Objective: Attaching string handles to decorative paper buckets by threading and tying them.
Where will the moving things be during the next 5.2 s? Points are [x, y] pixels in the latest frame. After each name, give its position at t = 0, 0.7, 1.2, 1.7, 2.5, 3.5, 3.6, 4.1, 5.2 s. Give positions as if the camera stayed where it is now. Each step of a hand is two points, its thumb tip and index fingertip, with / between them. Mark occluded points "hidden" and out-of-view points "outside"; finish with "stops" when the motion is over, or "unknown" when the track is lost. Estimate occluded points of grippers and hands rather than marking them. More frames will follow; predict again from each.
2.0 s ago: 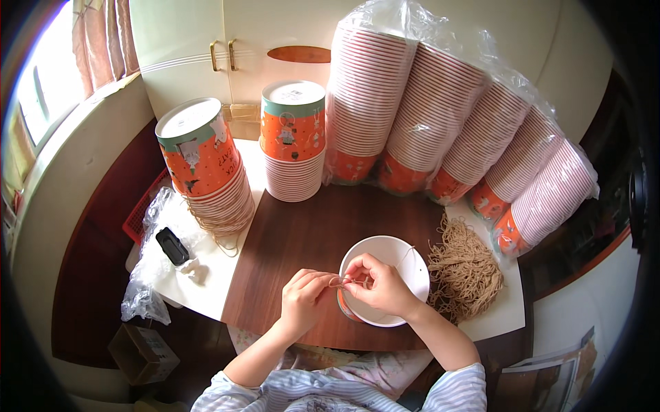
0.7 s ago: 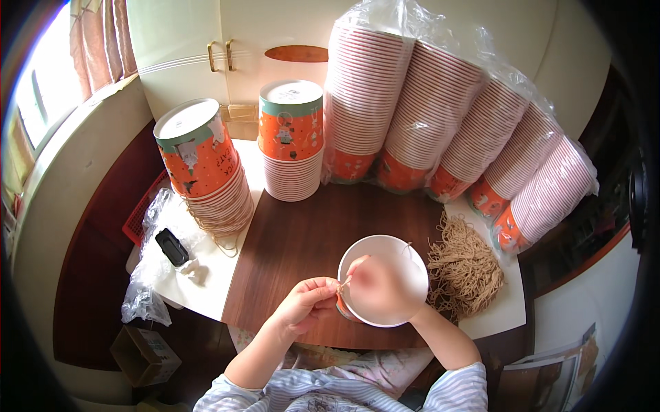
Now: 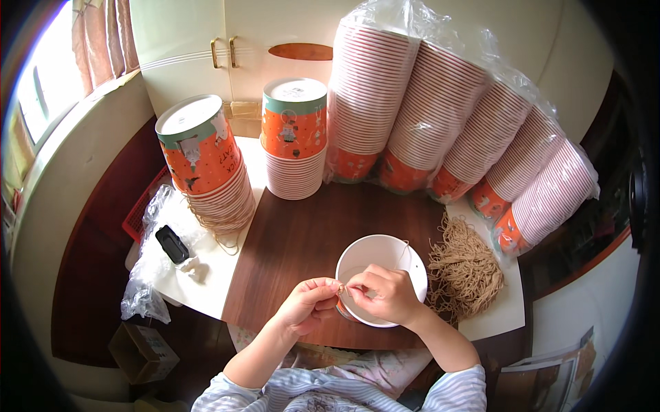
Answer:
orange patterned paper bucket: [382, 279] [379, 279] [381, 280] [379, 280] [375, 280] [377, 280] [374, 282] [366, 283] [370, 277]
twine string handle: [345, 287] [343, 288] [349, 289] [348, 291] [347, 293] [322, 339] [325, 337] [340, 344] [365, 352]
left hand: [334, 284]/[341, 287] [334, 290]/[339, 289] [343, 299]/[344, 289] [343, 291]/[339, 288] [340, 292]/[339, 291] [315, 323]/[319, 324] [320, 331]/[324, 331] [323, 315]/[329, 315] [352, 239]/[354, 216]
right hand: [353, 288]/[354, 286] [347, 291]/[354, 291] [350, 290]/[353, 289] [351, 293]/[352, 294] [348, 296]/[351, 296] [319, 358]/[321, 354] [315, 356]/[318, 352] [320, 360]/[319, 356] [414, 366]/[406, 364]

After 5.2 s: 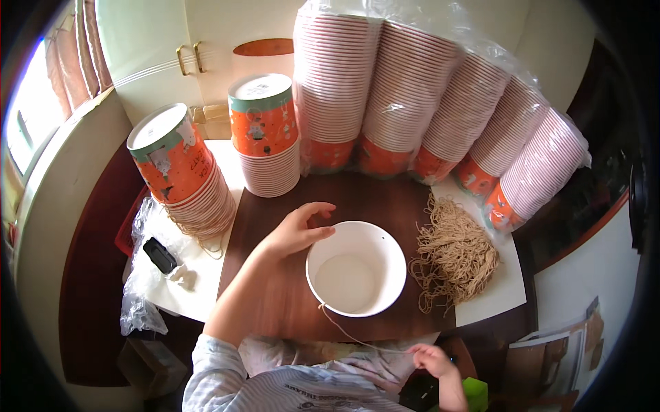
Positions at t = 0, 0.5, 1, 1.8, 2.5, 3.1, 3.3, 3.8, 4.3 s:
orange patterned paper bucket: [356, 268] [366, 273] [408, 291] [409, 293] [399, 295] [398, 295] [399, 294] [389, 283] [391, 279]
twine string handle: [363, 343] [417, 310] [427, 297] [400, 299] [396, 300] [394, 299] [395, 299] [365, 288] [358, 288]
left hand: [332, 231]/[333, 207] [333, 322]/[325, 286] [373, 338]/[378, 315] [347, 313]/[356, 303] [345, 304]/[347, 287] [346, 306]/[348, 291] [347, 305]/[350, 290] [330, 306]/[331, 307] [343, 291]/[349, 279]
right hand: [415, 354]/[406, 352] [454, 320]/[435, 307] [443, 313]/[409, 293] [364, 312]/[363, 278] [368, 296]/[370, 294] [367, 294]/[369, 291] [365, 296]/[367, 293] [354, 292]/[351, 285] [370, 289]/[367, 284]

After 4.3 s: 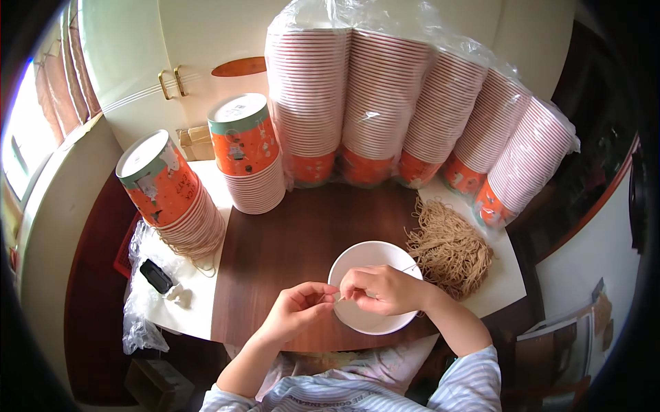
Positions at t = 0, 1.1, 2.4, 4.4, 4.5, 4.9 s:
twine string handle: [343, 298] [352, 292] [354, 301] [368, 304] stops
left hand: [329, 302]/[334, 290] [327, 307]/[324, 304] [330, 310]/[331, 307] [340, 321]/[338, 303] [339, 319]/[338, 302] [318, 328]/[315, 321]
right hand: [354, 298]/[350, 294] [332, 324]/[337, 312] [343, 308]/[349, 295] [344, 312]/[349, 307] stops

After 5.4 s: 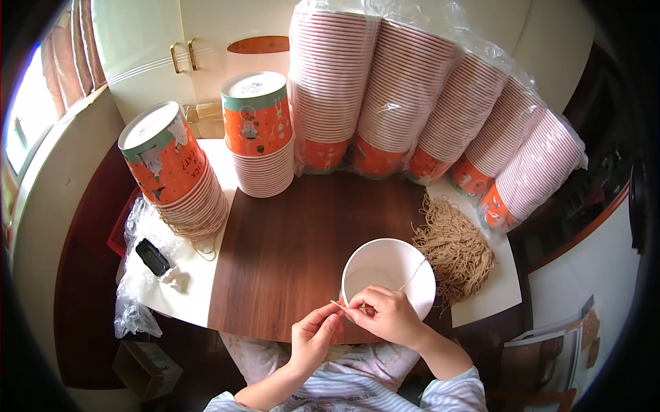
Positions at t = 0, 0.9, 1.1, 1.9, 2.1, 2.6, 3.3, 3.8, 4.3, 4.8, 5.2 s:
orange patterned paper bucket: [388, 283] [389, 283] [389, 283] [390, 284] [389, 284] [387, 287] [382, 288] [381, 286] [374, 282] [368, 267] [369, 266]
twine string handle: [376, 301] [377, 302] [377, 301] [375, 304] [371, 305] [373, 306] [372, 309] [354, 332] [371, 325] [375, 307] [375, 306]
left hand: [334, 316]/[339, 304] [343, 318]/[345, 311] [343, 314]/[344, 310] [353, 314]/[353, 306] [349, 310]/[347, 308] [350, 319]/[349, 312] [348, 310]/[349, 309] [329, 329]/[331, 323] [338, 332]/[341, 328] [341, 317]/[344, 317] [345, 324]/[344, 321]
right hand: [350, 310]/[355, 306] [355, 308]/[356, 304] [357, 311]/[357, 306] [362, 307]/[366, 304] [365, 308]/[366, 305] [368, 308]/[371, 305] [366, 311]/[369, 309] [352, 341]/[354, 338] [347, 341]/[349, 341] [354, 328]/[358, 328] [352, 326]/[355, 325]

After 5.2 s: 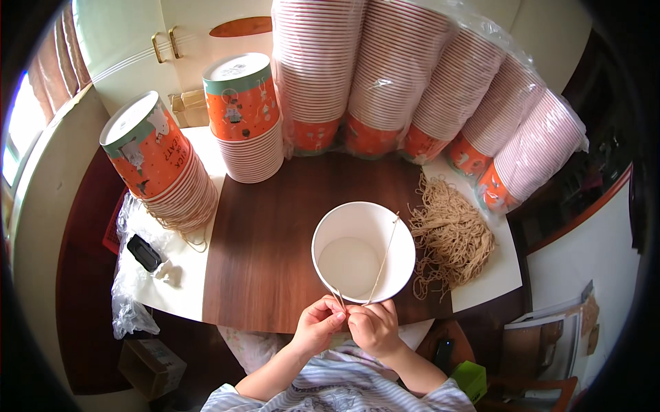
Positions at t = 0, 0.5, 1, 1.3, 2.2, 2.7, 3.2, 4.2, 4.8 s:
orange patterned paper bucket: [363, 252] [364, 254] [363, 253] [372, 251] [384, 254] [384, 248] [385, 256] [137, 103] [138, 90]
twine string handle: [371, 295] [370, 296] [375, 300] [384, 303] [379, 297] [372, 292] [375, 322] [169, 192] [139, 184]
left hand: [341, 314]/[339, 311] [337, 311]/[336, 308] [322, 289]/[324, 290] [329, 278]/[332, 281] [337, 271]/[337, 272] [339, 267]/[337, 267] [340, 243]/[331, 255] [99, 117]/[109, 107] [99, 123]/[108, 112]
right hand: [347, 316]/[351, 315] [347, 315]/[351, 316] [357, 316]/[358, 318] [372, 319]/[370, 320] [336, 313]/[347, 319] [340, 314]/[352, 317] [374, 333]/[382, 332] [159, 187]/[164, 159] [194, 89]/[179, 103]

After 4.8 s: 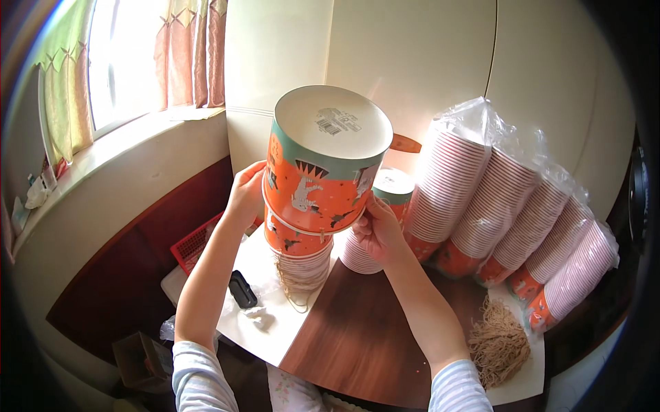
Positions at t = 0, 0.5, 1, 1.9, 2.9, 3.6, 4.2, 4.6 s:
orange patterned paper bucket: [323, 165] [324, 160] [304, 173] [301, 206] [301, 206] [303, 207] [306, 210] [311, 211]
twine string handle: [294, 239] [294, 220] [298, 226] [284, 254] hidden hidden hidden hidden
stack of paper buckets with string handles: [301, 252] [301, 252] [301, 252] [301, 252] [296, 259] [301, 260] [306, 263] [311, 265]
left hand: [268, 166]/[279, 162] [273, 165]/[279, 158] [262, 183]/[270, 179] [264, 211]/[270, 209] [264, 223]/[271, 216] [263, 229]/[275, 224] [266, 238]/[279, 233] [278, 255]/[270, 229]
right hand: [373, 191]/[358, 195] [362, 187]/[354, 190] [341, 197]/[333, 200] [326, 238]/[332, 234] [334, 239]/[328, 243] [333, 244]/[330, 247] [337, 246]/[334, 247] [334, 260]/[340, 233]

